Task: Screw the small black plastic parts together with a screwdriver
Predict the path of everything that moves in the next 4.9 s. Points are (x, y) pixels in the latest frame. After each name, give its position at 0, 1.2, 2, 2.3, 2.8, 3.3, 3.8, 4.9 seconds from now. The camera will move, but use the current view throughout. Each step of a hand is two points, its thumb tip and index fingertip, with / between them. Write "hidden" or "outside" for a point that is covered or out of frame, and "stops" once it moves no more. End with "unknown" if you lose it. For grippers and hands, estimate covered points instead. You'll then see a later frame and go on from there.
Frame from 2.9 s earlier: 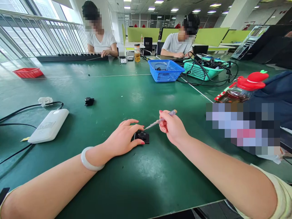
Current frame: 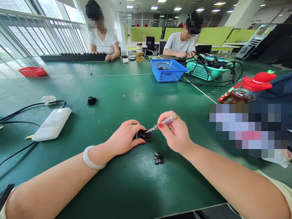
clear-handled screwdriver: (162, 124) (155, 125) (162, 123) (166, 118) (165, 119) (167, 118) (168, 119) (164, 120)
black plastic square housing: (144, 136) (143, 132) (140, 129) (131, 130) (133, 132) (128, 131) hidden (73, 117)
black plastic insert with metal contacts: (159, 159) (159, 159) (159, 159) (159, 159) (152, 162) (148, 148) (96, 115) (64, 107)
left hand: (144, 140)/(144, 132) (144, 135)/(146, 127) (144, 135)/(143, 123) (150, 174)/(159, 146) (152, 170)/(155, 157) (148, 149)/(151, 145) (98, 116)/(100, 114) (67, 111)/(64, 102)
right hand: (157, 123)/(159, 125) (156, 126)/(150, 115) (162, 122)/(161, 115) (166, 115)/(166, 109) (166, 115)/(166, 108) (167, 114)/(167, 107) (167, 113)/(166, 106) (164, 114)/(164, 106)

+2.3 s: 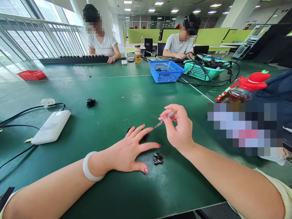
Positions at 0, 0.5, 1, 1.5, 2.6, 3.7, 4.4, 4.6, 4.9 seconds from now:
black plastic square housing: (130, 131) (132, 134) (127, 133) hidden (73, 120) (75, 121) (76, 121) stops
black plastic insert with metal contacts: (158, 159) (151, 163) (147, 149) (96, 117) (64, 110) (71, 116) (74, 117) stops
left hand: (150, 175)/(158, 147) (152, 171)/(155, 158) (147, 150)/(151, 146) (98, 118)/(100, 116) (67, 113)/(64, 105) (69, 120)/(71, 107) (69, 120)/(76, 110) (70, 120)/(77, 110) (73, 116)/(76, 111)

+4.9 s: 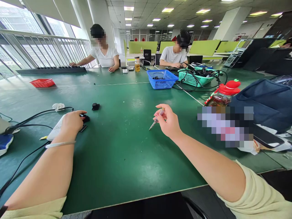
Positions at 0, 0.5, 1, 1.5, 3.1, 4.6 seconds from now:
clear-handled screwdriver: (156, 120) (157, 120) (157, 120) (157, 120) (157, 120) (150, 123)
black plastic square housing: (85, 120) (87, 120) (87, 120) (87, 119) (88, 118) (139, 131)
black plastic insert with metal contacts: (84, 116) (84, 116) (85, 117) (85, 117) (86, 117) (139, 129)
left hand: (82, 117)/(85, 114) (87, 114)/(86, 113) (86, 114)/(81, 112) (92, 121)/(85, 122) (91, 116)/(85, 113) (142, 135)/(145, 124)
right hand: (157, 114)/(156, 109) (156, 114)/(156, 109) (156, 114)/(156, 109) (157, 114)/(156, 109) (156, 114)/(155, 109) (150, 124)/(148, 119)

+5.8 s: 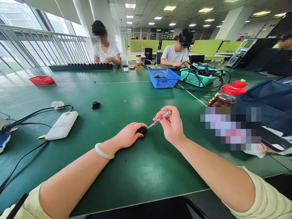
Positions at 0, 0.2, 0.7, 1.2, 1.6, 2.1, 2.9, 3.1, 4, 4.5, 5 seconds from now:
clear-handled screwdriver: (159, 120) (158, 121) (149, 133) (159, 122) (156, 128) (144, 142) (159, 124) (160, 127) (158, 125) (157, 123) (156, 123)
right hand: (160, 116)/(162, 112) (159, 117)/(161, 113) (149, 134)/(149, 138) (159, 117)/(163, 116) (152, 129)/(156, 129) (138, 159)/(142, 161) (156, 118)/(163, 123) (158, 122)/(164, 126) (159, 124)/(164, 123) (157, 110)/(159, 119) (160, 109)/(159, 120)

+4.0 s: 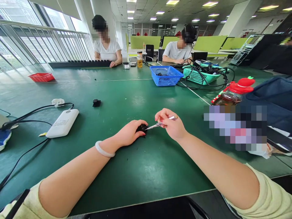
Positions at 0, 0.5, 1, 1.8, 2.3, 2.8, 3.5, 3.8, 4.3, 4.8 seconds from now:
clear-handled screwdriver: (161, 123) (159, 122) (158, 121) (164, 117) (161, 119) (165, 119) (152, 120) (155, 119) (154, 122) (160, 120)
left hand: (144, 133)/(147, 126) (145, 133)/(147, 126) (145, 133)/(146, 124) (145, 132)/(145, 115) (145, 133)/(146, 117) (145, 133)/(146, 116) (144, 136)/(148, 119) (145, 139)/(147, 123) stops
right hand: (161, 123)/(166, 122) (159, 108)/(161, 118) (162, 107)/(161, 118) (169, 104)/(166, 115) (164, 107)/(161, 121) (169, 106)/(165, 121) (149, 122)/(148, 123) (154, 119)/(155, 107) (153, 123)/(150, 114) (160, 120)/(161, 109)

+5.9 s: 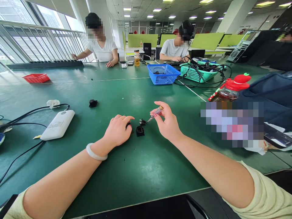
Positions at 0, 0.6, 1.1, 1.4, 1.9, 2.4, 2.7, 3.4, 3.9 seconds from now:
black plastic square housing: (140, 131) (133, 124) (86, 114) (86, 115) (84, 117) (82, 119) (82, 119) (82, 119) hidden
black plastic insert with metal contacts: (142, 122) hidden hidden hidden (83, 109) (74, 108) (68, 108) (79, 114) hidden
left hand: (130, 125)/(134, 120) (134, 125)/(137, 122) (89, 114)/(86, 110) (87, 113)/(83, 108) (86, 110)/(86, 106) (78, 106)/(82, 105) (71, 108)/(66, 100) (80, 114)/(76, 102) (86, 114)/(83, 107)

